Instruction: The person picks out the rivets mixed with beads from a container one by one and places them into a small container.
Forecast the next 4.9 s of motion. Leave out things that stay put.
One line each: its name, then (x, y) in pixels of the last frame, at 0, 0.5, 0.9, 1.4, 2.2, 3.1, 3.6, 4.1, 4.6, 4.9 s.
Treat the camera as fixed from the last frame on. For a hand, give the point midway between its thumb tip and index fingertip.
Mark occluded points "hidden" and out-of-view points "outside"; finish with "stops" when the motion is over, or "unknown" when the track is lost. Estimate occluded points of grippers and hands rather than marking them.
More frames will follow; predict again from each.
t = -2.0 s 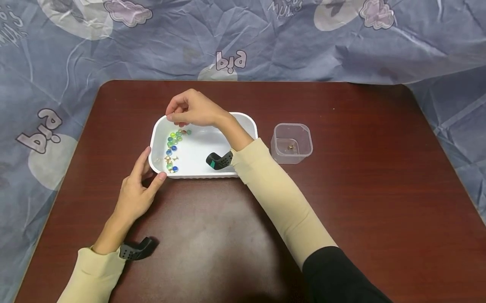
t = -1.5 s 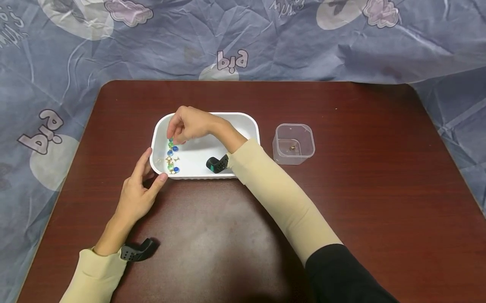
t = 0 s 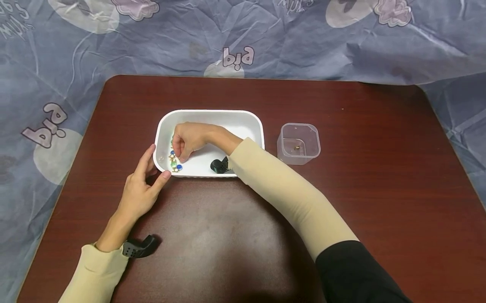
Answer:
small gold rivet: hidden hidden hidden (169, 139) (182, 114) (245, 114) (274, 108) (295, 107) (311, 107) (314, 111)
right hand: (186, 160) (187, 158) (186, 156) (174, 140) (189, 117) (251, 118) (279, 111) (300, 108) (316, 106) (319, 110)

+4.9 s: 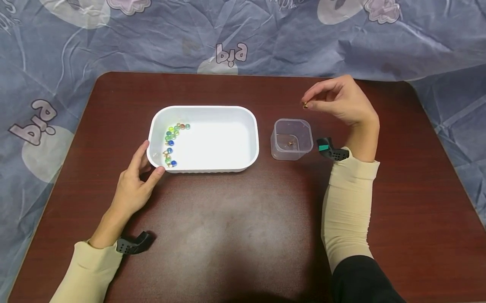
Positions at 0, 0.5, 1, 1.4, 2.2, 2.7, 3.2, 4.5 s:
right hand: (311, 104) (309, 103) (305, 104) (298, 105) (266, 107) (241, 100) (219, 97) (175, 106)

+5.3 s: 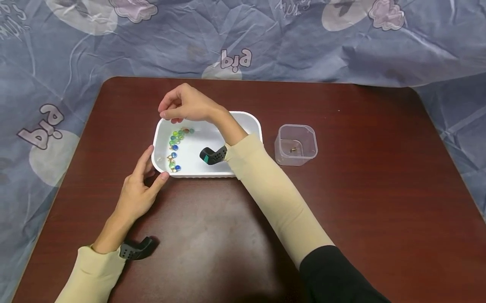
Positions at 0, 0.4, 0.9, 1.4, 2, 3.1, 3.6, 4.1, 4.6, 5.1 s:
small gold rivet: (169, 157) (169, 157) (169, 157) (169, 157) (169, 158) hidden hidden hidden (171, 125) (204, 123)
right hand: (166, 116) (172, 132) (175, 148) (175, 157) (175, 159) (170, 151) (164, 138) (161, 128) (177, 127) (211, 125)

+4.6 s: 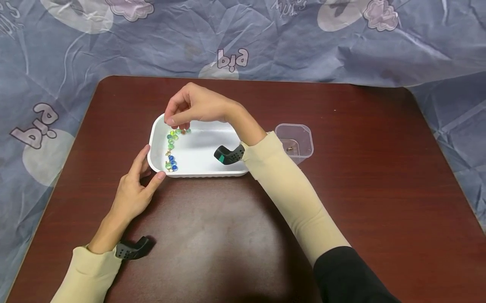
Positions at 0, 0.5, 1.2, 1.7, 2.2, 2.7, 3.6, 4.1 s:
small gold rivet: (167, 123) (200, 121) (247, 112) (273, 107) (288, 103) hidden hidden hidden
right hand: (173, 125) (207, 124) (253, 115) (280, 107) (295, 104) (305, 104) (310, 106) (308, 108)

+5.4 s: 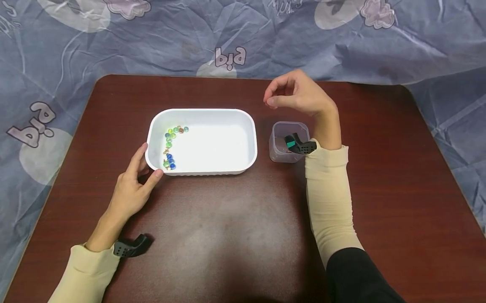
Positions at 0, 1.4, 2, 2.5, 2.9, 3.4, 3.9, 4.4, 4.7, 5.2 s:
right hand: (273, 102) (206, 100) (179, 113) (167, 112) (160, 114) (167, 127) (168, 143) (167, 150) (165, 154) (169, 159)

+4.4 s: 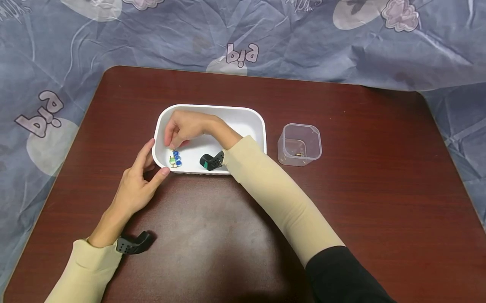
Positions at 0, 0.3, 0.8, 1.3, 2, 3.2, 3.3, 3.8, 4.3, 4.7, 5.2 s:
right hand: (175, 148) (174, 152) (177, 157) (178, 161) (181, 164) (181, 161) (181, 160) (178, 163) (182, 160) (182, 157) (178, 151)

